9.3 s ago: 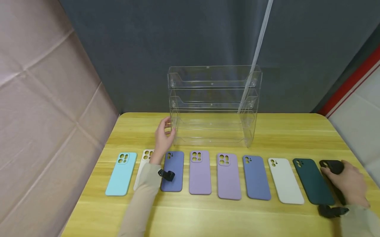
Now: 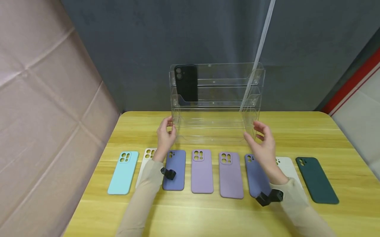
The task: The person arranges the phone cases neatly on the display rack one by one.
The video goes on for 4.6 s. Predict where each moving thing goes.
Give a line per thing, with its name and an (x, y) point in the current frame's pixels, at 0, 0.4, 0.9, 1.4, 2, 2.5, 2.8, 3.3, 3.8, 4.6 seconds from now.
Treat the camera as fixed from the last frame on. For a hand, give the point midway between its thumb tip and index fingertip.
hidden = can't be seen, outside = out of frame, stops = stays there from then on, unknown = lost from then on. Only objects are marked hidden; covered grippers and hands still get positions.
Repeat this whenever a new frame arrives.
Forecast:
dark green phone case: (317, 180) (317, 180) (317, 180) (317, 180) (314, 179) (314, 179) (314, 179) (314, 177) (310, 168) (292, 141)
right hand: (251, 129) (269, 138) (293, 148) (309, 156) (314, 162) (312, 162) (312, 162) (313, 161) (310, 152) (292, 125)

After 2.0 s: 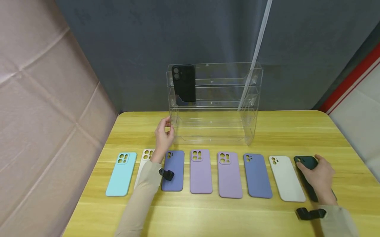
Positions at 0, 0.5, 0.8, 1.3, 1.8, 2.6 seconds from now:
dark green phone case: (312, 178) (312, 178) (312, 178) (312, 176) (308, 167) (291, 140)
right hand: (312, 161) (310, 161) (310, 161) (311, 160) (308, 151) (290, 125)

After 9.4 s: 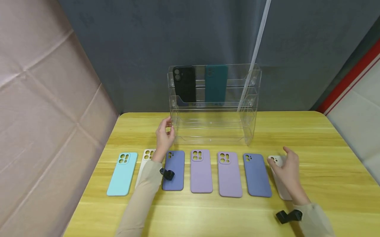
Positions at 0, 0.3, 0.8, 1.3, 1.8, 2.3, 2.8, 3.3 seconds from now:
white phone case: (284, 178) (284, 178) (285, 177) (286, 174) (289, 158) (285, 142) (278, 121) (265, 103)
right hand: (279, 154) (282, 160) (283, 162) (286, 159) (288, 142) (284, 127) (278, 105) (267, 86)

